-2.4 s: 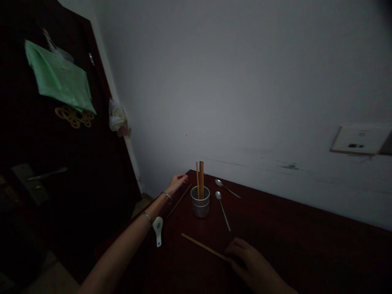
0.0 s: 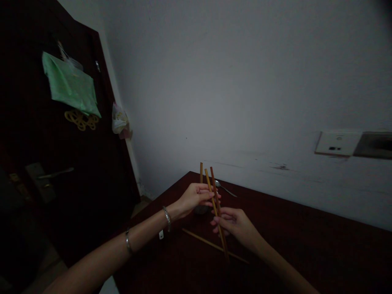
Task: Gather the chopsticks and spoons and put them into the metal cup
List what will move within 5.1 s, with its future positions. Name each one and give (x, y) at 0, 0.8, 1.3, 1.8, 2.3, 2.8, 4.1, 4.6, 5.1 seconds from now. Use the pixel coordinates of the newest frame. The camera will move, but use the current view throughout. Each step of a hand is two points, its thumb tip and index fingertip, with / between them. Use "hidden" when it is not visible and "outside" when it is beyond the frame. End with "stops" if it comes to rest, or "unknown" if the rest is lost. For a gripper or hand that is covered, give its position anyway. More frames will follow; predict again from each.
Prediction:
long bamboo chopstick: (216, 214) (237, 216) (225, 228) (225, 233) (233, 240) (232, 237) stops
short reddish-brown chopstick: (217, 200) (234, 198) (220, 218) (215, 229) (223, 233) (229, 223) (209, 197) stops
left hand: (216, 195)/(219, 192) (196, 203)/(196, 206) (180, 230)/(181, 235) (181, 229)/(183, 234) (179, 230)/(183, 233) (178, 224)/(181, 223) (183, 194)/(182, 195) (185, 193)/(182, 194) unknown
right hand: (214, 218)/(211, 218) (237, 216)/(234, 218) (233, 232)/(231, 237) (231, 235)/(230, 245) (239, 246)/(237, 249) (240, 234)/(240, 234) (205, 188)/(205, 188) (204, 188)/(204, 189) (204, 177)/(202, 171)

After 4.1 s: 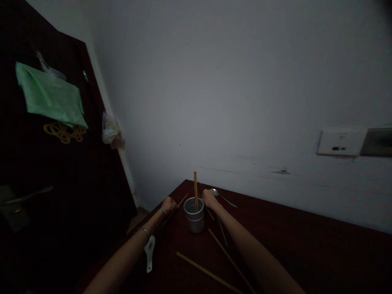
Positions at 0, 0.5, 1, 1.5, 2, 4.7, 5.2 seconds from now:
short reddish-brown chopstick: (195, 195) (195, 195) (195, 195) (191, 194) (191, 193) (211, 208) (211, 208)
short light wooden chopstick: (197, 195) (197, 195) (197, 195) (194, 194) (195, 194) (233, 196) (265, 229)
short light wooden chopstick: (176, 207) (176, 207) (176, 207) (176, 207) (176, 207) (176, 207) (166, 213)
right hand: (201, 200)/(202, 199) (201, 199)/(200, 200) (199, 188)/(197, 181) (192, 190)/(191, 188) (193, 191)/(191, 188) (232, 199)/(230, 198) (257, 211)/(259, 211)

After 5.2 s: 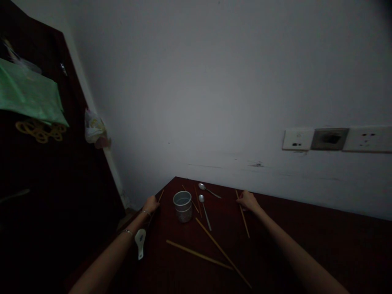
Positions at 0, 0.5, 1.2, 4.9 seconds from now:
long bamboo chopstick: (222, 252) (222, 252) (220, 249) outside
short light wooden chopstick: (156, 205) (155, 210) (154, 216) (154, 216)
long metal spoon: (205, 212) (205, 212) (205, 212) (179, 228)
left hand: (158, 205)/(158, 206) (156, 209)/(157, 206) (179, 257)/(179, 254) unknown
right hand: (237, 201)/(239, 200) (237, 199)/(241, 201) (227, 259)/(224, 258) (192, 233)/(190, 231)

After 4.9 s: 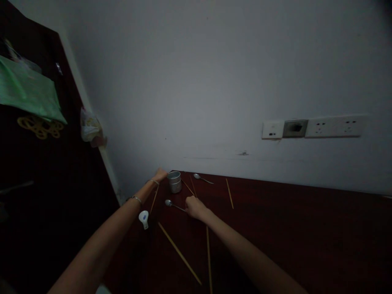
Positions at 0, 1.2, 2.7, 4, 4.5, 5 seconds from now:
right hand: (189, 209)/(187, 208) (310, 235)/(305, 226) (312, 239)/(306, 227) (312, 241)/(305, 229) (247, 218)/(244, 217) (208, 225)/(214, 228)

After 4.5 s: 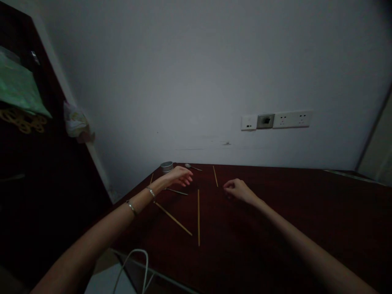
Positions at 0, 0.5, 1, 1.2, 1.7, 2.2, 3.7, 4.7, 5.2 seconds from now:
long bamboo chopstick: (173, 218) (173, 218) (176, 221) (176, 222) (179, 216) (221, 195) (243, 209) (239, 213) (232, 213)
long bamboo chopstick: (198, 217) (198, 217) (199, 218) (199, 219) (205, 213) (233, 198) (246, 209) (241, 213) (235, 213)
left hand: (191, 173)/(192, 176) (164, 200)/(161, 206) (167, 205)/(161, 215) (166, 207)/(161, 215) (172, 196)/(170, 205) (216, 170)/(214, 179) (244, 182)/(238, 191) (239, 183)/(236, 187) (235, 187)/(231, 190)
right hand: (226, 189)/(224, 190) (197, 198)/(202, 201) (196, 201)/(199, 198) (197, 201)/(199, 199) (200, 193)/(203, 199) (228, 174)/(230, 181) (241, 186)/(241, 191) (236, 190)/(235, 194) (232, 201)/(236, 204)

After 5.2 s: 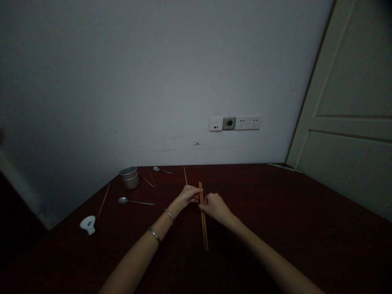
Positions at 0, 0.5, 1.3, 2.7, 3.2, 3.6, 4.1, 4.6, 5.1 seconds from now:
long bamboo chopstick: (202, 216) (198, 219) (196, 222) stops
long bamboo chopstick: (205, 216) (200, 219) (198, 222) stops
short reddish-brown chopstick: (146, 180) (146, 180) (146, 180) (146, 180) (145, 181) (145, 180) (158, 167) (187, 168) (203, 181)
short reddish-brown chopstick: (153, 180) (153, 180) (153, 180) (153, 180) (152, 180) (152, 181) (168, 167) (193, 168) (204, 181)
left hand: (205, 190)/(201, 193) (200, 192)/(193, 198) (199, 198)/(194, 199) (149, 182)/(147, 184) (148, 181)/(147, 182) (149, 180)/(147, 182) (160, 168)/(160, 170) (188, 169)/(188, 174) (204, 180)/(204, 186)
right hand: (202, 206)/(205, 208) (196, 207)/(195, 202) (195, 209)/(196, 209) (161, 177)/(160, 178) (152, 179)/(153, 177) (154, 178)/(153, 177) (166, 164)/(166, 165) (191, 167)/(190, 168) (202, 176)/(202, 177)

